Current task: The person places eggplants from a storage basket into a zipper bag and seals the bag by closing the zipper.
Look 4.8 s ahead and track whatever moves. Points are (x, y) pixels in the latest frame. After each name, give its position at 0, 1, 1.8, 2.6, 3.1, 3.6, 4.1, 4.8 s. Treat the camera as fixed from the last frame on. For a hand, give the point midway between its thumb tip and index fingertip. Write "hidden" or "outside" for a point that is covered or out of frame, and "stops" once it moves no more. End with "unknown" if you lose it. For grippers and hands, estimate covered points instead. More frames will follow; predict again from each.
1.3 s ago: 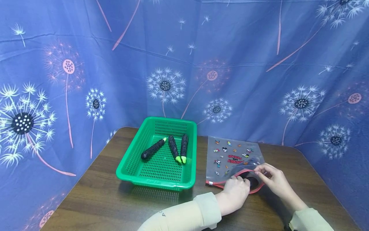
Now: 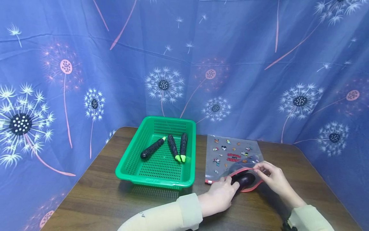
left hand: (236, 197) (234, 196) (239, 194) (243, 191) (244, 189) (244, 187) (244, 190) (242, 192)

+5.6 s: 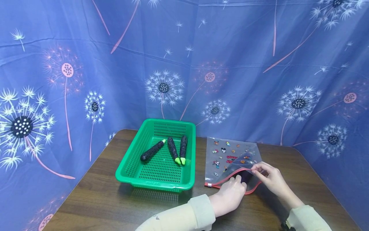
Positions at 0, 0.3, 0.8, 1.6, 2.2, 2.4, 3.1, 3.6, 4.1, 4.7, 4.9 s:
left hand: (245, 192) (246, 190) (249, 188) (250, 185) (249, 185) (249, 186) (245, 190) (240, 191) (235, 188) (222, 171) (219, 166)

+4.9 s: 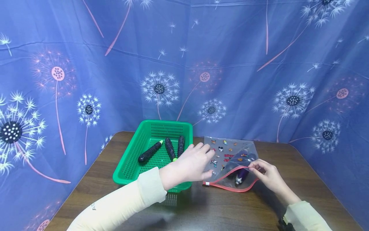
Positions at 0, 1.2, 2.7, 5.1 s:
left hand: (217, 165) (185, 139) (163, 141) (155, 148)

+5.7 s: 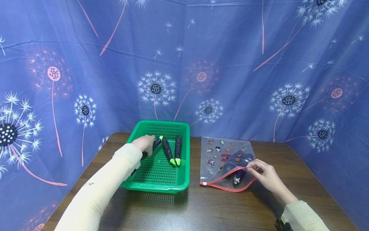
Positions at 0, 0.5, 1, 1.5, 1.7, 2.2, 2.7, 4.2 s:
dark eggplant with green stem: (151, 148) (152, 144) (155, 142) (162, 141) (166, 141) (175, 143) (187, 149) (215, 167)
left hand: (154, 145) (156, 143) (159, 140) (168, 142) (171, 142) (179, 146) (190, 152) (218, 171)

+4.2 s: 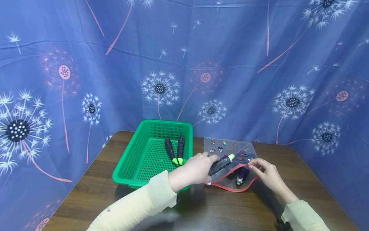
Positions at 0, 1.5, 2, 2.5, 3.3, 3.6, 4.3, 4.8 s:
dark eggplant with green stem: (217, 167) (229, 177) (233, 180) (235, 183) (240, 185) (240, 185) stops
left hand: (220, 171) (231, 182) (233, 187) (237, 190) (241, 192) (241, 191) (244, 191) (243, 197)

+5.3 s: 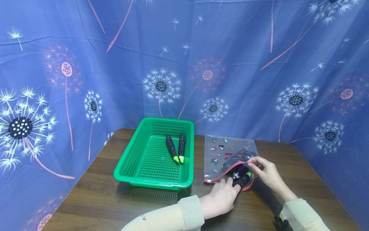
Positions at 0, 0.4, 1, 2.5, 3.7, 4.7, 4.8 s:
dark eggplant with green stem: (241, 182) (240, 183) (241, 183) (245, 177) stops
left hand: (238, 199) (237, 199) (238, 197) (245, 189) (246, 189) (245, 195) (245, 194)

